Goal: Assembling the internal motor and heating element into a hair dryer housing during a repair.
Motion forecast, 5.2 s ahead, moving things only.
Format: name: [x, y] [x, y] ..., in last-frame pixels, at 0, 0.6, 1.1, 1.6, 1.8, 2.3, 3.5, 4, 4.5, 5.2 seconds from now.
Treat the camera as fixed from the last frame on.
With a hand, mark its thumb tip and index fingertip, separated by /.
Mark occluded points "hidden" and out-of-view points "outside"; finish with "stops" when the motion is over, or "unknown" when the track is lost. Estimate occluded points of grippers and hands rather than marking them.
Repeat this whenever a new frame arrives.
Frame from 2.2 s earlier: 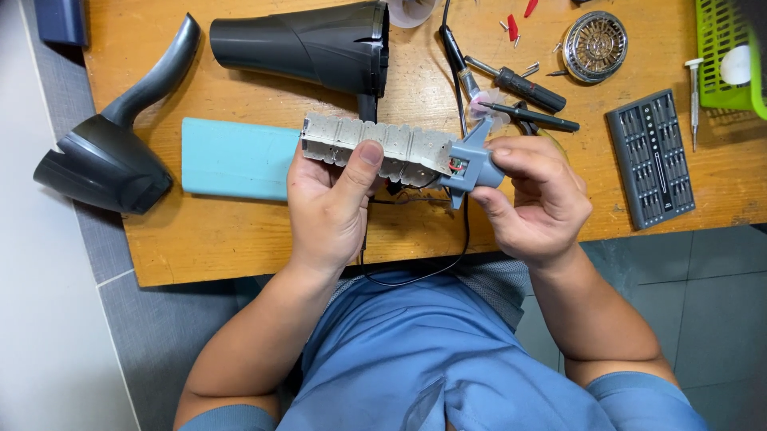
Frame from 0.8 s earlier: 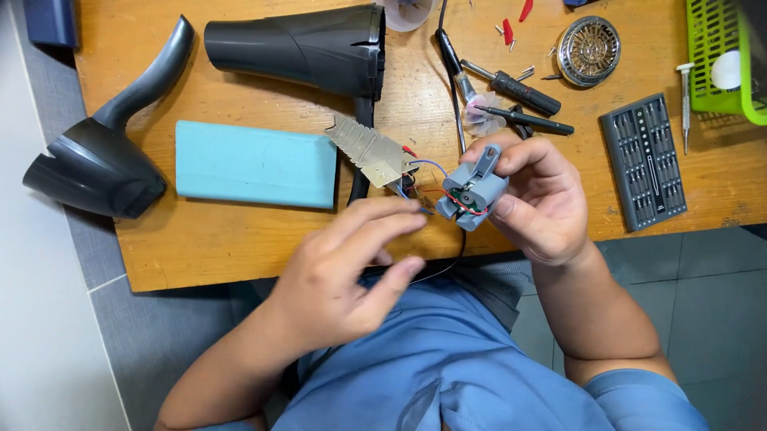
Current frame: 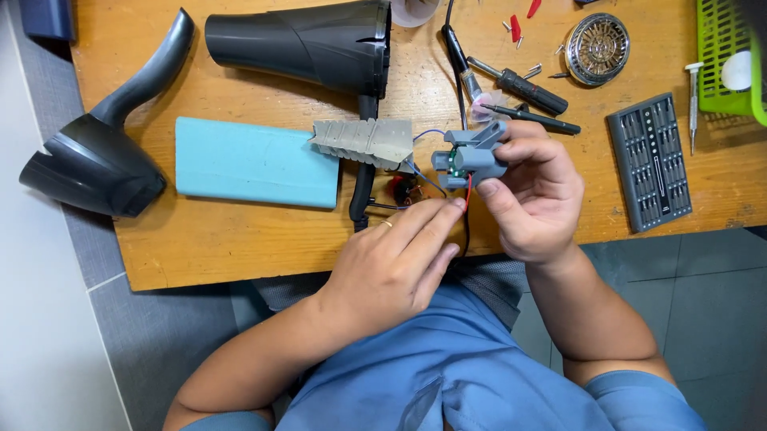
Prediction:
grey mica heating element frame: [363, 142] [382, 143] [413, 160] [424, 171] [423, 171] [430, 170] [433, 180] [442, 184] [444, 182] [441, 209]
motor in blue-grey plastic mount: [475, 157] [472, 154] [475, 159] [484, 169] [486, 166] [496, 164] [493, 176] [497, 184] [500, 182] [502, 224]
left hand: [454, 245]/[459, 203] [371, 168]/[377, 105] [380, 181]/[400, 117] [392, 195]/[416, 122] [398, 199]/[415, 123] [403, 202]/[422, 121] [400, 214]/[420, 134] [450, 201]/[428, 145] [454, 199]/[428, 142] [444, 255]/[435, 200]
right hand: [487, 182]/[504, 157] [490, 171]/[496, 143] [492, 179]/[499, 150] [501, 190]/[506, 157] [503, 186]/[506, 145] [516, 187]/[523, 142] [509, 200]/[521, 155] [507, 216]/[525, 176] [514, 216]/[531, 174] [508, 252]/[535, 241]

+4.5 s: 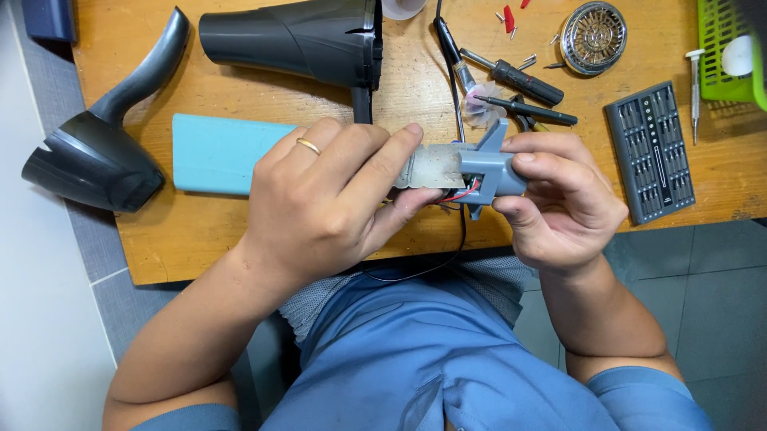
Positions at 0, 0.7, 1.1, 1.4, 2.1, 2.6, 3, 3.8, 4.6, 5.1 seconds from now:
grey mica heating element frame: [424, 166] [416, 196] [387, 206] [379, 221] [368, 211] [330, 27] [330, 30] [304, 48] [320, 50] [318, 51]
motor in blue-grey plastic mount: [490, 171] [492, 213] [493, 238] [485, 259] [480, 223] [445, 104] [429, 86] [434, 84] [430, 98] [428, 106]
left hand: [439, 186]/[413, 129] [427, 241]/[419, 187] [412, 251]/[420, 229] [397, 255]/[427, 252] [379, 251]/[284, 142] [367, 70]/outside [368, 62]/[335, 19] [345, 80]/[298, 37] [358, 82]/[314, 39] [357, 80]/[309, 34]
right hand: [504, 205]/[521, 162] [499, 242]/[524, 229] [499, 267]/[515, 267] [501, 284]/[505, 291] [463, 244]/[501, 238] [449, 132]/[469, 88] [440, 108]/[449, 74] [453, 103]/[462, 68] [425, 130]/[456, 109] [422, 141]/[452, 124]

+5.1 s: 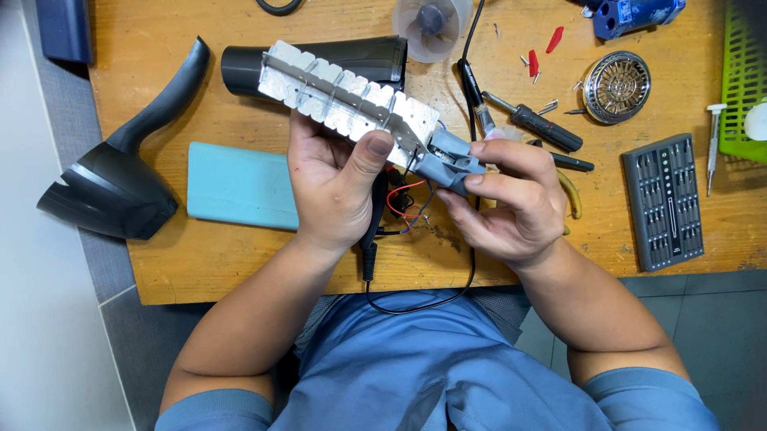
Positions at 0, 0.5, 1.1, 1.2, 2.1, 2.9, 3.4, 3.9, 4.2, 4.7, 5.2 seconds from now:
grey mica heating element frame: [345, 103] [351, 101] [355, 100] [356, 99] [366, 89] [358, 100] [357, 116] [357, 123] [356, 121] [357, 114] [356, 101]
motor in blue-grey plastic mount: [452, 160] [452, 158] [448, 154] [450, 154] [459, 146] [452, 156] [457, 165] [463, 171] [462, 170] [459, 160] [463, 138]
left hand: [384, 136]/[336, 83] [386, 135]/[349, 85] [388, 131]/[351, 85] [391, 134]/[354, 88] [406, 141]/[368, 87] [411, 140]/[371, 104] [415, 156]/[399, 144] [418, 165]/[406, 149] [417, 163]/[400, 164] [417, 155]/[407, 138] [405, 144]/[378, 108]
right hand: [443, 192]/[476, 183] [447, 189]/[479, 177] [448, 186]/[464, 173] [450, 187]/[467, 173] [457, 170]/[468, 168] [452, 176]/[456, 178] [453, 194]/[462, 193] [456, 199]/[468, 199] [454, 198]/[467, 196] [454, 187]/[463, 186] [468, 170]/[485, 148]

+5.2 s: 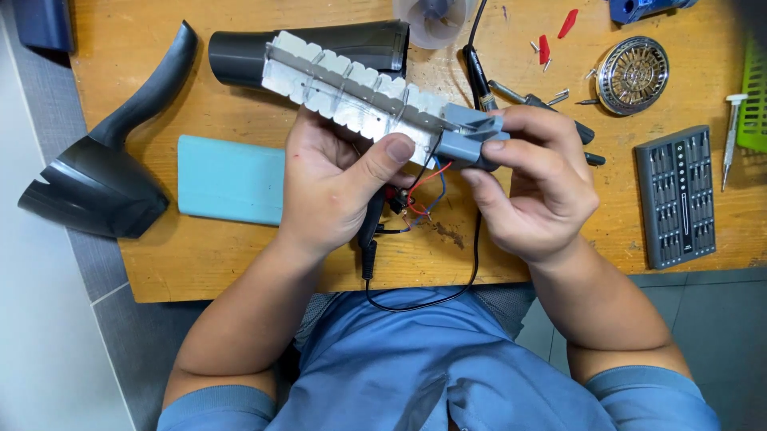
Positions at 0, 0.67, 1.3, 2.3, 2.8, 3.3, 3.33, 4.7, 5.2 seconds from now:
grey mica heating element frame: [352, 96] [356, 106] [363, 104] [348, 115] [350, 177] [341, 194] [347, 198] [410, 121] [444, 156]
motor in blue-grey plastic mount: [467, 136] [485, 142] [485, 140] [491, 121] [487, 126] [468, 170] [468, 169] [508, 209] [544, 145]
left hand: [405, 143]/[376, 103] [396, 143]/[392, 106] [402, 139]/[393, 99] [393, 138]/[355, 89] [385, 179]/[370, 125] [385, 220]/[343, 138] [384, 238]/[339, 136] [424, 144]/[420, 55] [457, 184]/[433, 114]
right hand: [472, 170]/[491, 147] [498, 171]/[513, 132] [498, 168]/[517, 130] [503, 153]/[526, 126] [503, 152]/[527, 113] [485, 189]/[507, 172] [486, 190]/[508, 174] [512, 149]/[500, 127] [602, 108]/[574, 121]

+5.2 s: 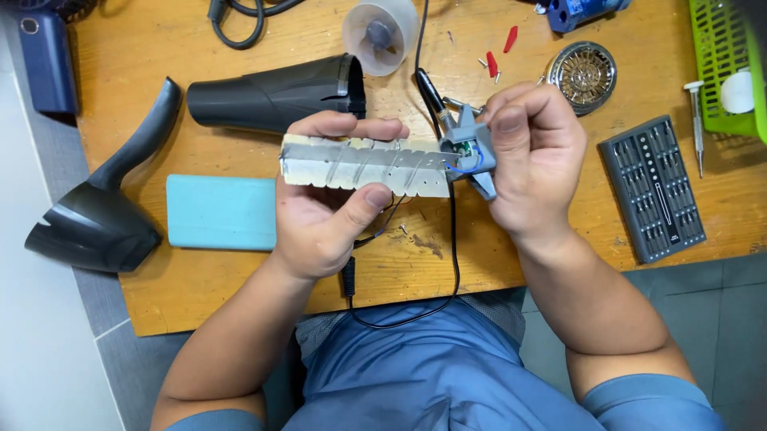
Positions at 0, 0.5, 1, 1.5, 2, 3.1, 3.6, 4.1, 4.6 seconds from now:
grey mica heating element frame: [366, 165] [336, 143] [324, 143] [315, 148] [330, 135] [321, 146] [331, 137] [351, 149] [351, 152]
motor in blue-grey plastic mount: [471, 148] [444, 137] [437, 145] [407, 182] [431, 160] [435, 169] [439, 148] [452, 147] [450, 144]
left hand: [382, 190]/[350, 129] [351, 168]/[312, 113] [325, 158]/[319, 98] [308, 172]/[321, 118] [325, 151]/[340, 91] [336, 174]/[334, 104] [353, 159]/[336, 113] [376, 164]/[378, 132] [381, 172]/[359, 136]
right hand: [508, 108]/[497, 124] [464, 157]/[454, 108] [448, 170]/[463, 121] [418, 208]/[426, 189] [433, 188]/[453, 151] [442, 199]/[468, 164] [452, 175]/[449, 126] [419, 177]/[465, 81] [433, 186]/[451, 83]

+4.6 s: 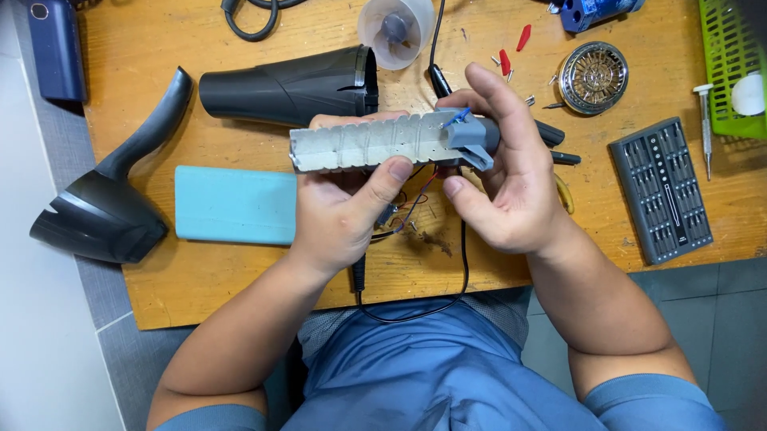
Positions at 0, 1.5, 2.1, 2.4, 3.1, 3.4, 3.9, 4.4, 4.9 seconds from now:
grey mica heating element frame: [372, 141] [338, 117] [312, 107] [305, 116] [328, 143] [369, 163] [314, 130] [330, 126] [325, 130]
motor in blue-grey plastic mount: [470, 136] [446, 144] [458, 140] [467, 147] [473, 154] [481, 130] [474, 139] [473, 149] [468, 158]
left hand: [402, 162]/[379, 125] [347, 116]/[363, 103] [313, 101]/[324, 81] [316, 118]/[320, 97] [310, 151]/[330, 115] [371, 162]/[416, 115] [265, 110]/[346, 77] [256, 98]/[348, 74] [259, 101]/[344, 77]
right hand: [451, 178]/[474, 74] [444, 159]/[458, 122] [445, 168]/[480, 113] [459, 178]/[499, 112] [503, 177]/[483, 117] [500, 158]/[494, 102] [480, 164]/[487, 117] [465, 178]/[484, 146] [457, 174]/[492, 146]

